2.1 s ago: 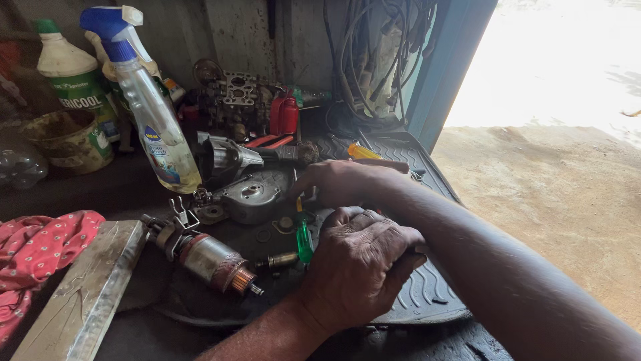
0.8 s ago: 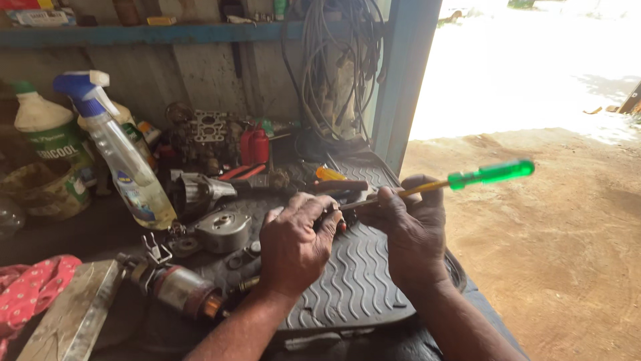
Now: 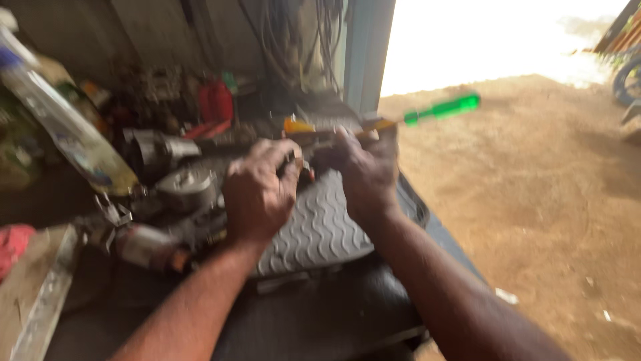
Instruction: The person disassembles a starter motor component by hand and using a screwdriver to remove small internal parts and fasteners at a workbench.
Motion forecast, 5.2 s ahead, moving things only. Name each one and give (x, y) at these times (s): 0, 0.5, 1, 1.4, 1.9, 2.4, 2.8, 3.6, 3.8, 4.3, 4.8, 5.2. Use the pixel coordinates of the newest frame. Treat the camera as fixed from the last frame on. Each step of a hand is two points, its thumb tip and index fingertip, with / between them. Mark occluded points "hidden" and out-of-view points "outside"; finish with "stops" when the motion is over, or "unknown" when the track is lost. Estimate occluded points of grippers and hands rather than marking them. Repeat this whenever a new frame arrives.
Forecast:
green-handled screwdriver with yellow shaft: (396, 122) (398, 123) (402, 119) (405, 119) (399, 122) (414, 123) (399, 119) (410, 122) (399, 123) (372, 164) (370, 167) (361, 189)
black cylindrical starter motor body: (282, 175) (281, 177) (287, 175) (288, 176) (284, 177) (282, 179) (282, 179) (276, 195) stops
left hand: (300, 159)/(295, 153) (303, 159)/(294, 148) (305, 157)/(298, 147) (307, 158)/(301, 148) (304, 159)/(298, 150) (303, 157)/(296, 151) (303, 160)/(297, 150) (295, 162)/(285, 155) (291, 162)/(288, 151) (281, 157)/(284, 150) stops
right hand: (343, 129)/(360, 121) (345, 130)/(363, 120) (345, 129)/(365, 118) (345, 133)/(365, 121) (346, 132)/(363, 123) (361, 128)/(380, 118) (342, 134)/(359, 124) (357, 130)/(373, 121) (350, 134)/(365, 121) (309, 161)/(325, 153) (304, 163)/(308, 155) (298, 173)/(297, 161)

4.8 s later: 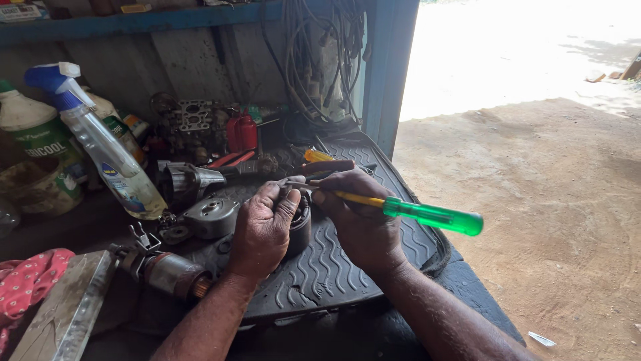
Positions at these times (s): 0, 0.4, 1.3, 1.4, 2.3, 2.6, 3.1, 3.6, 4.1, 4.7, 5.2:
green-handled screwdriver with yellow shaft: (379, 203) (369, 224) (349, 184) (331, 212) (317, 238) stops
black cylindrical starter motor body: (295, 229) (293, 227) (287, 222) (284, 222) (284, 221) (287, 223) (300, 232) (300, 236) (290, 231) (281, 228) (288, 226)
pliers with reddish-brown handles: (324, 167) (324, 167) (324, 167) (324, 167) (324, 167) (324, 167) (308, 168) (312, 106) (318, 162) hidden hidden
round grey metal end cover: (210, 217) (210, 217) (210, 217) (210, 217) (210, 217) (210, 217) (210, 217) (210, 217) (210, 217) (208, 199) (240, 193)
left hand: (297, 190)/(304, 184) (295, 191)/(303, 184) (309, 215)/(309, 197) (310, 215)/(308, 197) (306, 214)/(304, 197) (310, 213)/(306, 194) (326, 233)/(317, 214) (329, 230)/(321, 209) (315, 217)/(309, 196) (304, 212)/(299, 199) (312, 217)/(306, 202)
right hand: (316, 197)/(320, 189) (310, 207)/(309, 196) (349, 204)/(358, 195) (329, 218)/(335, 202) (370, 171)/(370, 166) (403, 147)/(397, 142) (317, 176)/(314, 164) (342, 112)/(335, 103) (310, 175)/(311, 150) (221, 225)/(202, 186) (295, 193)/(272, 175)

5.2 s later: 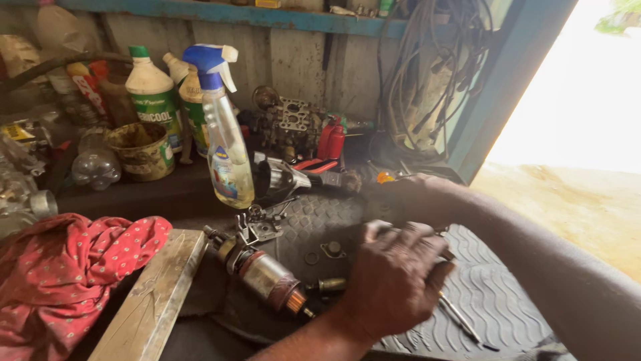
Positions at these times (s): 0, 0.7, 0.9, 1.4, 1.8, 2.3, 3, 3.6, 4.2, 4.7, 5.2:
black cylindrical starter motor body: (416, 266) (410, 269) (410, 261) (412, 259) (413, 264) (413, 265) (409, 259) (408, 255) (408, 251) (411, 256) (408, 256)
round grey metal end cover: (345, 207) (390, 208) stops
silver and black starter nose housing: (277, 179) (284, 181) (332, 160) (376, 181) stops
hammer with dark metal handle: (335, 180) (335, 180) (335, 180) (335, 180) (331, 199) (326, 223) (333, 223) stops
slim dark metal hand file: hidden hidden hidden (297, 177) (297, 177) (319, 191) (341, 114) (459, 239) (476, 227) (457, 244) (448, 244)
left hand: (451, 265)/(443, 245) (436, 263)/(432, 247) (436, 258)/(434, 239) (440, 256)/(437, 235) (439, 262)/(437, 239) (441, 258)/(439, 243) (438, 255)/(437, 242) (438, 246)/(423, 239) (434, 241)/(434, 219) (433, 240)/(436, 226) (428, 240)/(427, 222)
right hand: (394, 223)/(371, 197) (320, 186)/(303, 184) (359, 172)/(350, 152) (400, 170)/(391, 158) (331, 204)/(318, 181) (326, 208)/(315, 197) (342, 123)/(341, 118) (460, 244)/(456, 235) (480, 232)/(478, 226) (452, 245)/(449, 241) (450, 247)/(448, 244)

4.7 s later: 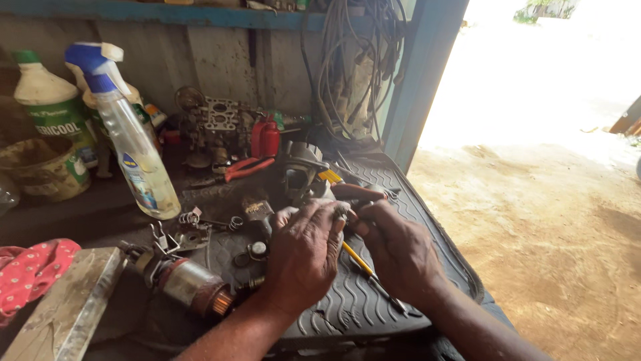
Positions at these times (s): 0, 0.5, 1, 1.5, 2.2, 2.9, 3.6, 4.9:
slim dark metal hand file: (362, 221) (356, 222) (356, 222) (357, 226) (372, 207) (366, 214) (362, 215) (368, 219)
left hand: (341, 220)/(345, 206) (337, 221)/(336, 204) (334, 222)/(336, 205) (334, 223)/(334, 206) (344, 215)/(338, 201) (346, 220)/(341, 211) (346, 223)/(342, 210) (346, 225)/(346, 220)
right hand: (360, 222)/(359, 220) (361, 224)/(360, 222) (367, 218)/(366, 218) (362, 226)/(364, 224) (383, 207)/(375, 210) (374, 212)/(372, 224) (367, 215)/(374, 223) (373, 221)/(376, 221)

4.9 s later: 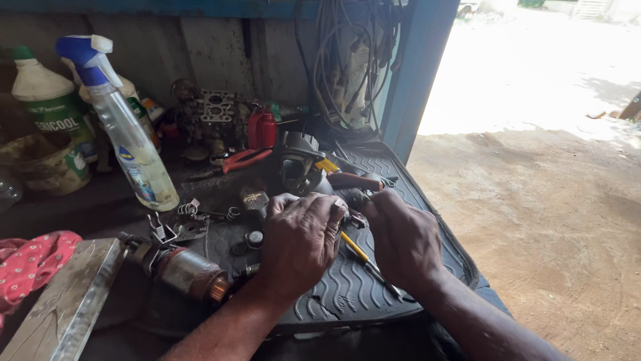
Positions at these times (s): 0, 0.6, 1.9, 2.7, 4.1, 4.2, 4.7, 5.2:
slim dark metal hand file: (363, 204) (356, 203) (403, 187) (405, 238) (409, 231) (406, 253) (396, 232) (403, 242)
right hand: (368, 206)/(371, 206) (361, 207)/(359, 207) (424, 203)/(413, 177) (368, 225)/(374, 225) (370, 209)/(376, 208) (368, 231)/(372, 225) (368, 217)/(368, 205) (372, 222)/(377, 213)

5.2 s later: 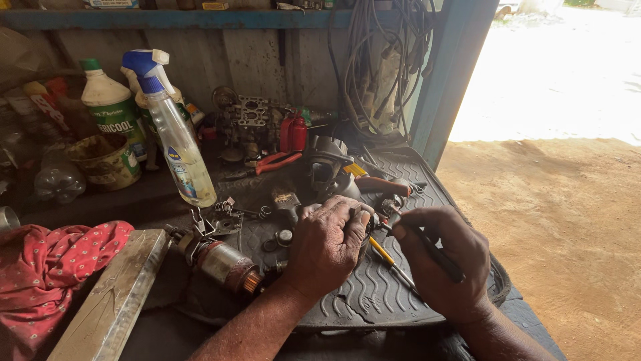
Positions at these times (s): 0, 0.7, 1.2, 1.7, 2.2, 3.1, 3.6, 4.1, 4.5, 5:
slim dark metal hand file: (432, 249) (401, 255) (397, 251) (410, 250) (409, 251) (401, 247) (400, 247) (402, 249) (395, 255) (393, 256)
right hand: (401, 228)/(406, 219) (378, 248)/(379, 227) (378, 251)/(382, 228) (388, 238)/(391, 219) (388, 241)/(390, 223) (386, 241)/(384, 222) (384, 242)/(383, 223) (389, 244)/(385, 223) (378, 257)/(379, 235) (378, 257)/(381, 235)

